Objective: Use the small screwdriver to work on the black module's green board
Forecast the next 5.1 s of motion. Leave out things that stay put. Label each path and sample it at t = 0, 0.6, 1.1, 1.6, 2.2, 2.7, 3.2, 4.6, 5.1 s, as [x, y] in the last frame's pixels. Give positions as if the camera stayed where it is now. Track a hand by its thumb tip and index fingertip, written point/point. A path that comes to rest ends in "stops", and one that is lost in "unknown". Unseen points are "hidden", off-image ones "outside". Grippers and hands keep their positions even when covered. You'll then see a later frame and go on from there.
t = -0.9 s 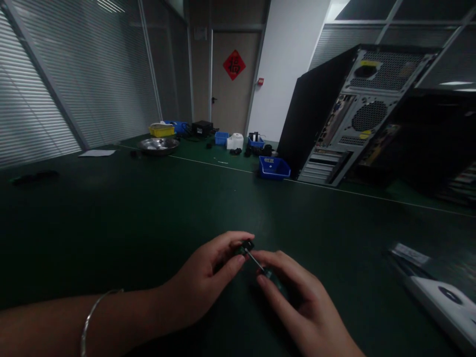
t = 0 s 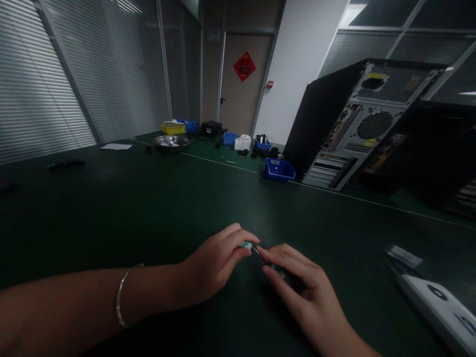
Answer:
small green-handled screwdriver: [271, 266] [272, 259] [269, 263] [269, 257] [269, 260] [271, 259] [273, 257] [274, 262] [277, 247]
black plastic module housing: [246, 246] [248, 243] [247, 244] [250, 241] [247, 239] [250, 237] [240, 227] [252, 247] [250, 259]
small green circuit board: [246, 246] [248, 244] [245, 243] hidden hidden hidden hidden [250, 249] [256, 264]
left hand: [249, 247]/[263, 245] [250, 244]/[263, 246] [252, 243]/[263, 248] [253, 242]/[265, 241] [258, 238]/[261, 237] [258, 236]/[257, 231] [246, 221]/[239, 216] [256, 239]/[259, 245] [264, 250]/[258, 261]
right hand: [266, 267]/[252, 254] [267, 265]/[258, 257] [264, 266]/[256, 259] [265, 264]/[254, 256] [263, 262]/[253, 259] [263, 264]/[256, 263] [266, 258]/[260, 257] [268, 260]/[260, 268] [274, 246]/[266, 256]

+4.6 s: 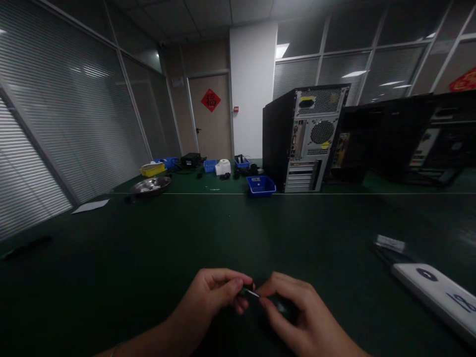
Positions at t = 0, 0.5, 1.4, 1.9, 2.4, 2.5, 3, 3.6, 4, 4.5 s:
small green-handled screwdriver: [268, 300] [268, 281] [269, 294] [272, 288] [270, 283] [273, 277] [297, 325] [294, 323] [270, 270] [273, 272]
black plastic module housing: [244, 290] [243, 307] [244, 344] [240, 317] [241, 290] [242, 291] [236, 277] [237, 277] [237, 274] [237, 279]
small green circuit board: [242, 293] [250, 311] hidden hidden hidden outside outside [297, 346] hidden hidden
left hand: [245, 279]/[252, 283] [253, 291]/[253, 304] outside/[260, 335] outside/[259, 309] [255, 313]/[252, 280] [255, 313]/[253, 280] [247, 299]/[244, 264] [245, 285]/[248, 271] [240, 273]/[248, 263] [241, 272]/[243, 265]
right hand: [261, 301]/[256, 313] [264, 282]/[261, 295] [267, 316]/[260, 307] [269, 307]/[264, 301] [264, 291]/[262, 291] [265, 286]/[263, 286] outside/[285, 342] outside/[295, 352] [249, 279]/[257, 279] [253, 278]/[257, 279]

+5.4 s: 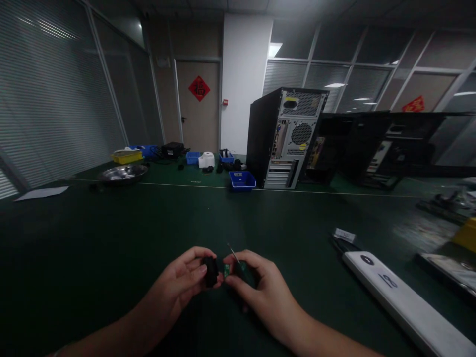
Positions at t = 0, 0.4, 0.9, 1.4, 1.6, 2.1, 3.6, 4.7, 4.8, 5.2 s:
small green-handled screwdriver: [242, 266] [241, 279] [240, 288] [237, 287] [237, 287] [233, 297] [234, 281] [232, 286] [231, 284] [231, 280]
black plastic module housing: [210, 271] [214, 280] [215, 283] [213, 282] [213, 280] [215, 282] [207, 274] [202, 264] stops
small green circuit board: [227, 270] [221, 281] [219, 284] [218, 282] hidden hidden hidden [206, 266] stops
left hand: [214, 264]/[217, 259] [217, 275]/[223, 266] [222, 279]/[224, 267] [220, 277]/[223, 265] [220, 277]/[222, 264] [224, 288]/[224, 268] [211, 261]/[222, 261] [210, 257]/[210, 248] [210, 258]/[209, 251] [213, 265]/[209, 255]
right hand: [226, 279]/[221, 269] [223, 287]/[214, 274] [223, 291]/[209, 276] [226, 291]/[210, 275] [228, 291]/[213, 272] [226, 300]/[208, 281] [224, 289]/[214, 291] [225, 289]/[211, 271] [225, 289]/[212, 270] [227, 282]/[212, 268]

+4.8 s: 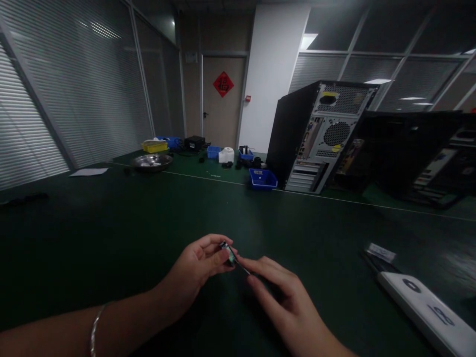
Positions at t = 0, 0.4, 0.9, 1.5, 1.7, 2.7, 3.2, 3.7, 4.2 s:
black plastic module housing: [227, 254] [227, 253] [230, 259] [230, 260] [228, 252] [226, 255] [230, 259] [231, 261] [233, 264]
left hand: [233, 249]/[232, 242] [236, 257]/[231, 246] [234, 255]/[236, 251] [233, 258]/[235, 248] [226, 247]/[226, 236] [231, 254]/[230, 234] [233, 256]/[237, 247] [235, 257]/[239, 250] [237, 261]/[241, 252]
right hand: [248, 282]/[236, 261] [250, 276]/[235, 259] [249, 277]/[236, 266] [248, 280]/[238, 267] [249, 277]/[238, 267] [249, 275]/[238, 274] stops

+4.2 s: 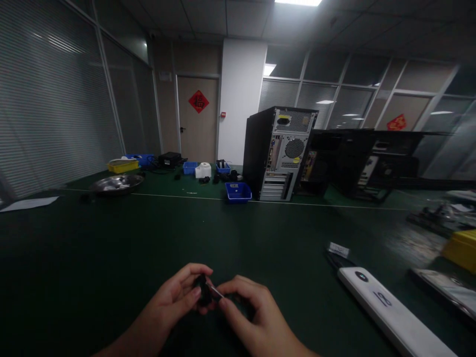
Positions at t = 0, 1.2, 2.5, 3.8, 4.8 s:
small green-handled screwdriver: [227, 300] [226, 293] [217, 311] [219, 313] [223, 299]
black plastic module housing: [204, 292] [201, 281] [193, 297] [193, 295] [199, 285]
small green circuit board: hidden [200, 277] hidden [193, 293] [198, 285]
left hand: [207, 288]/[213, 275] [204, 280]/[212, 268] [205, 302]/[211, 289] [207, 303]/[211, 288] [201, 294]/[215, 273]
right hand: [220, 299]/[210, 303] [218, 295]/[208, 287] [214, 315]/[202, 309] [212, 317]/[200, 307] [217, 306]/[208, 286]

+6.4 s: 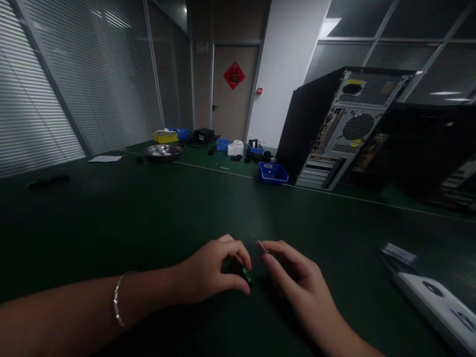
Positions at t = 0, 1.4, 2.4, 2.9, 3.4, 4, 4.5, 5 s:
small green-handled screwdriver: [271, 257] [274, 262] [272, 270] [267, 280] [271, 273] [267, 266] [265, 265] [264, 270]
black plastic module housing: [241, 271] [247, 267] [249, 263] [249, 263] [243, 247] [244, 251] [240, 246] [239, 247]
small green circuit board: [246, 275] [254, 271] [255, 268] [248, 257] [243, 247] [242, 252] [239, 245] [238, 244]
left hand: [253, 295]/[253, 270] [251, 287]/[257, 259] [256, 287]/[255, 256] [258, 280]/[255, 258] [247, 255]/[254, 239] [244, 252]/[256, 243] [247, 250]/[253, 241] [248, 250]/[251, 247]
right hand: [264, 258]/[255, 248] [260, 276]/[261, 269] [261, 279]/[259, 277] [265, 285]/[258, 280] [259, 272]/[252, 263] [257, 270]/[251, 260] [257, 270]/[247, 255] [256, 272]/[246, 256]

